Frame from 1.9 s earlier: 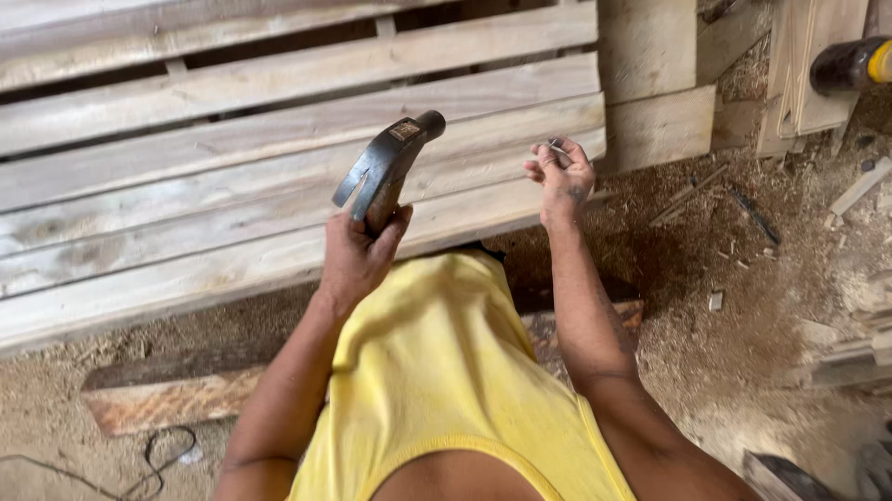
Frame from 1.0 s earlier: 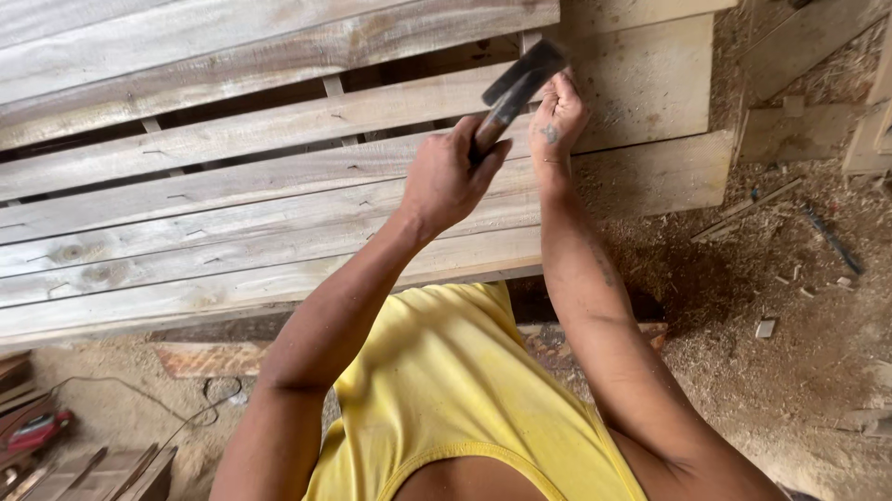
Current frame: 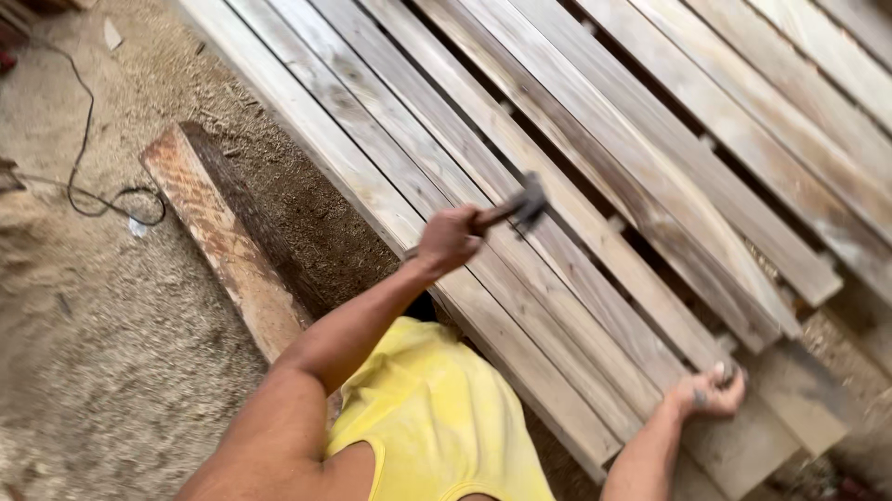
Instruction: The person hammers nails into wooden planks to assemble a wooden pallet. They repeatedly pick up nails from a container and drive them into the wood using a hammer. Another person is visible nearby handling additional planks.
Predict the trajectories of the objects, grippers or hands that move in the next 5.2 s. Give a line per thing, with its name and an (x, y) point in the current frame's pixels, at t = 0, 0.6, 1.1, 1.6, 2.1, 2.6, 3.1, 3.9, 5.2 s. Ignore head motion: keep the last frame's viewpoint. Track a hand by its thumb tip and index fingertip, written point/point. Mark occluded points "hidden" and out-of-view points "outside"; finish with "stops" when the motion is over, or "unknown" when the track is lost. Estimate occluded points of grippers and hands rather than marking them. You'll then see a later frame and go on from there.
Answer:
claw hammer with wooden handle: (499, 214) (400, 125) (383, 129) (398, 125) (412, 137) (407, 139) (397, 122) (361, 84) (391, 121)
blue and white tin can: hidden outside outside outside (573, 22) stops
handful of metal nails: hidden hidden hidden hidden hidden hidden (607, 64) (543, 60) (419, 174)
left hand: (485, 221)/(482, 226) (390, 123)/(386, 128) (371, 135)/(371, 121) (386, 123)/(386, 112) (398, 134)/(397, 125) (395, 135)/(397, 125) (385, 113)/(383, 108) (357, 85)/(346, 72) (394, 151)/(387, 143)
right hand: (727, 361)/(741, 366) (510, 11)/outside outside (567, 45)/(562, 25) (615, 75)/(626, 75) (612, 79)/(618, 75) (602, 64)/(614, 55) (545, 53)/(566, 43) (409, 162)/(412, 153)

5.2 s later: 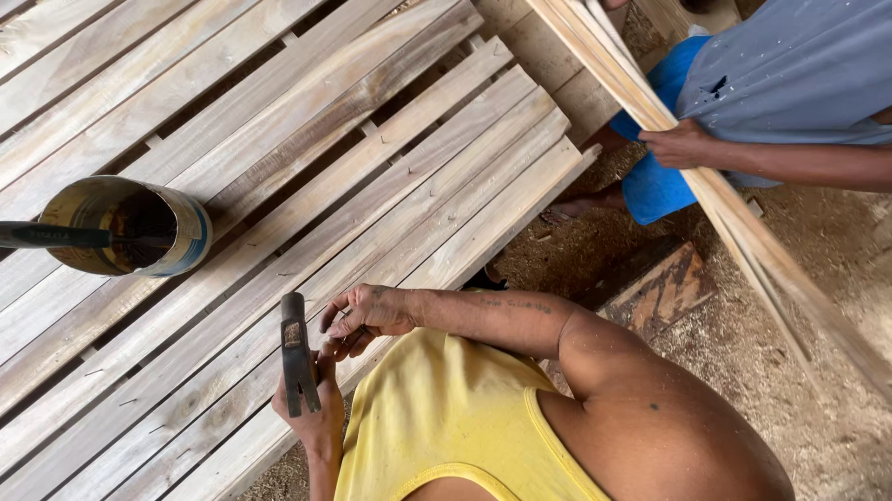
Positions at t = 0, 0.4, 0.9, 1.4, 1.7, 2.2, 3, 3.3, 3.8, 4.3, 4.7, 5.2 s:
claw hammer with wooden handle: (297, 359) (349, 325) (382, 290) (372, 277) (380, 273) (383, 259) (393, 247) (391, 248) (396, 251) (402, 249) (406, 258) (398, 256)
handful of metal nails: (343, 315) (371, 316) (412, 278) (424, 264) (425, 266) (436, 245) (490, 201) hidden hidden hidden (497, 215) (507, 176)
left hand: (326, 347)/(322, 356) (377, 316)/(369, 324) (412, 284)/(402, 277) (407, 278)/(401, 282) (412, 276)/(407, 279) (411, 269)/(406, 271) (409, 275)/(406, 286) (407, 277)/(402, 291) (412, 280)/(404, 299) (417, 277)/(412, 295) (420, 282)/(413, 300) (413, 283)/(410, 296)
right hand: (331, 329)/(326, 327) (379, 305)/(375, 313) (409, 271)/(408, 290) (420, 281)/(409, 286) (424, 287)/(413, 288) (429, 253)/(424, 255) (484, 190)/(471, 187) (582, 85)/(576, 92) (597, 56)/(600, 54) (541, 122)/(538, 137) (489, 198)/(485, 204) (503, 150)/(498, 162)

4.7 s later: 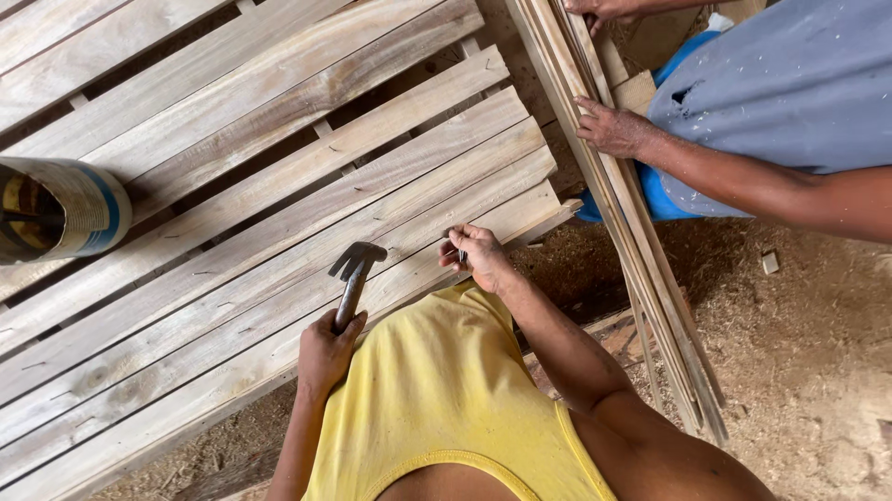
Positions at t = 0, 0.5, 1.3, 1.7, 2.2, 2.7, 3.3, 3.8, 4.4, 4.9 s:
claw hammer with wooden handle: (353, 287) (346, 282) (430, 150) (478, 115) (501, 109) (373, 197) (368, 215) (369, 210) (427, 151) (482, 108)
handful of metal nails: (459, 252) (473, 219) (522, 102) (518, 106) hidden hidden (470, 168) (515, 139) (527, 101) (521, 106)
left hand: (363, 317)/(353, 332) (356, 313)/(353, 325) (435, 183)/(421, 177) (478, 146)/(465, 132) (485, 130)/(476, 132) (379, 227)/(366, 232) (379, 243)/(370, 247) (377, 240)/(369, 244) (426, 180)/(409, 185) (475, 139)/(463, 135)
right hand: (453, 234)/(448, 238) (473, 191)/(467, 201) (522, 98)/(523, 92) (524, 104)/(518, 94) (515, 109)/(511, 114) (537, 104)/(530, 102) (468, 169)/(464, 165) (511, 136)/(507, 135) (528, 98)/(521, 96) (523, 108)/(517, 103)

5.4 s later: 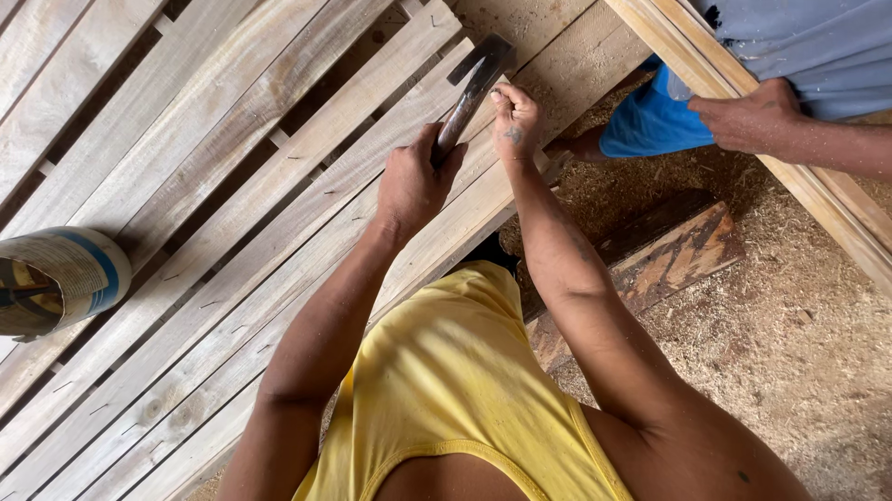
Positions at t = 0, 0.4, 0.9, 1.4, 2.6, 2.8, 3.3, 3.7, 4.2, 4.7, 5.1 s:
claw hammer with wooden handle: (466, 103) (462, 119) (412, 166) (363, 216) (429, 239) (430, 232) (449, 239) (447, 233) (489, 201) (480, 186) (389, 285)
handful of metal nails: (498, 90) (498, 99) (482, 101) hidden (527, 102) (524, 94) (521, 130) (520, 155) (521, 130) (522, 104) (523, 82)
left hand: (462, 152)/(447, 149) (455, 158)/(443, 157) (406, 204)/(394, 199) (388, 266)/(389, 262) (440, 257)/(425, 271) (443, 255)/(428, 271) (452, 249)/(435, 258) (455, 244)/(436, 256) (492, 225)/(475, 229) (480, 216)/(467, 226) (400, 308)/(395, 308)
right hand: (497, 93)/(492, 90) (499, 101)/(496, 111) (481, 102)/(478, 94) (394, 220)/(377, 234) (519, 102)/(522, 101) (519, 103)/(521, 104) (515, 123)/(512, 119) (505, 149)/(510, 146) (499, 151)/(504, 145) (497, 137)/(499, 145) (515, 84)/(518, 77)

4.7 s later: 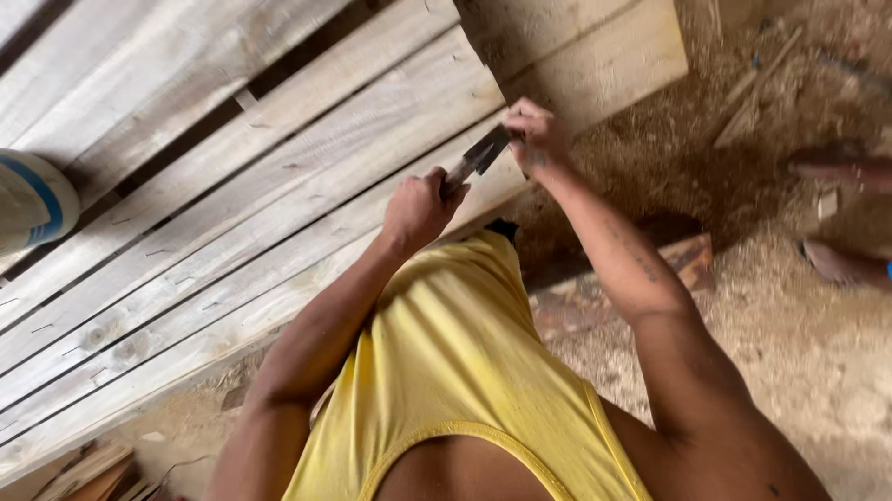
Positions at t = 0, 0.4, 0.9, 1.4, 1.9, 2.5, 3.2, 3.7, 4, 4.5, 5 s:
claw hammer with wooden handle: (471, 161) (351, 234) (294, 300) (300, 300) (321, 335) (304, 388) (200, 454) (130, 477) (97, 468) stops
blue and white tin can: (32, 200) (32, 200) (32, 200) (32, 200) (32, 200) outside (48, 309) hidden hidden hidden hidden
handful of metal nails: (533, 95) (541, 73) outside (531, 17) (233, 191) hidden hidden hidden hidden hidden hidden
left hand: (463, 191)/(446, 197) (356, 259)/(350, 258) (326, 303)/(335, 323) (320, 301)/(327, 301) (326, 342)/(334, 344) (307, 390)/(316, 389) (198, 456)/(201, 458) (124, 482)/(130, 481) (92, 466)/(99, 473) stops
right hand: (499, 120)/(498, 128) (533, 73)/(537, 67) outside (528, 5)/outside (229, 189)/(218, 185) outside (84, 340)/(59, 323) (113, 343)/(91, 323) (112, 351)/(102, 324) (104, 364)/(105, 332) (134, 380)/(124, 353)

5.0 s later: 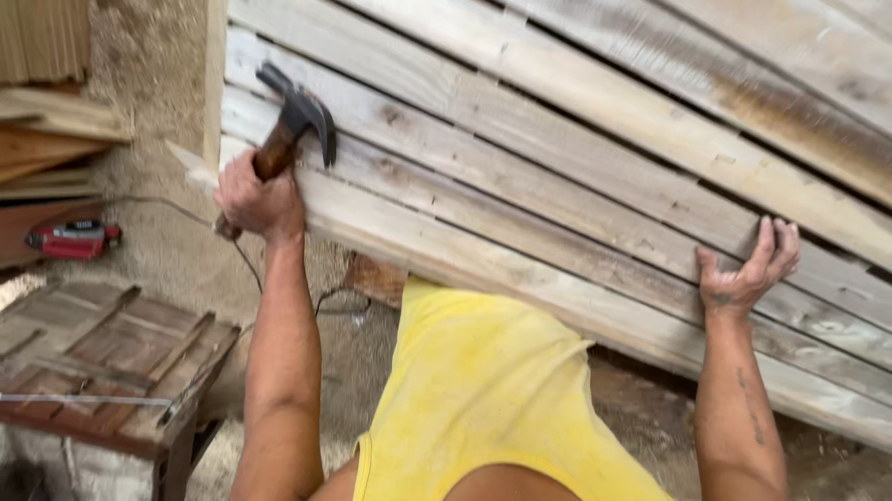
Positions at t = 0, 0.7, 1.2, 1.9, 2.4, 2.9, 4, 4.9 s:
claw hammer with wooden handle: (276, 147) (273, 152) (281, 157) (286, 154) (283, 152) (276, 155) (302, 135) (298, 125)
left hand: (285, 146)/(264, 161) (291, 150)/(260, 160) (293, 146)/(268, 160) (300, 145)/(270, 156) (294, 145)/(268, 159) (293, 146)/(265, 156) (320, 127)/(286, 139) (313, 116)/(285, 128)
right hand: (698, 251)/(765, 225) (705, 251)/(761, 222) (681, 268)/(736, 245) (665, 271)/(718, 251) (667, 272)/(716, 249) (660, 271)/(710, 252) (674, 248)/(723, 231) (645, 281)/(697, 257)

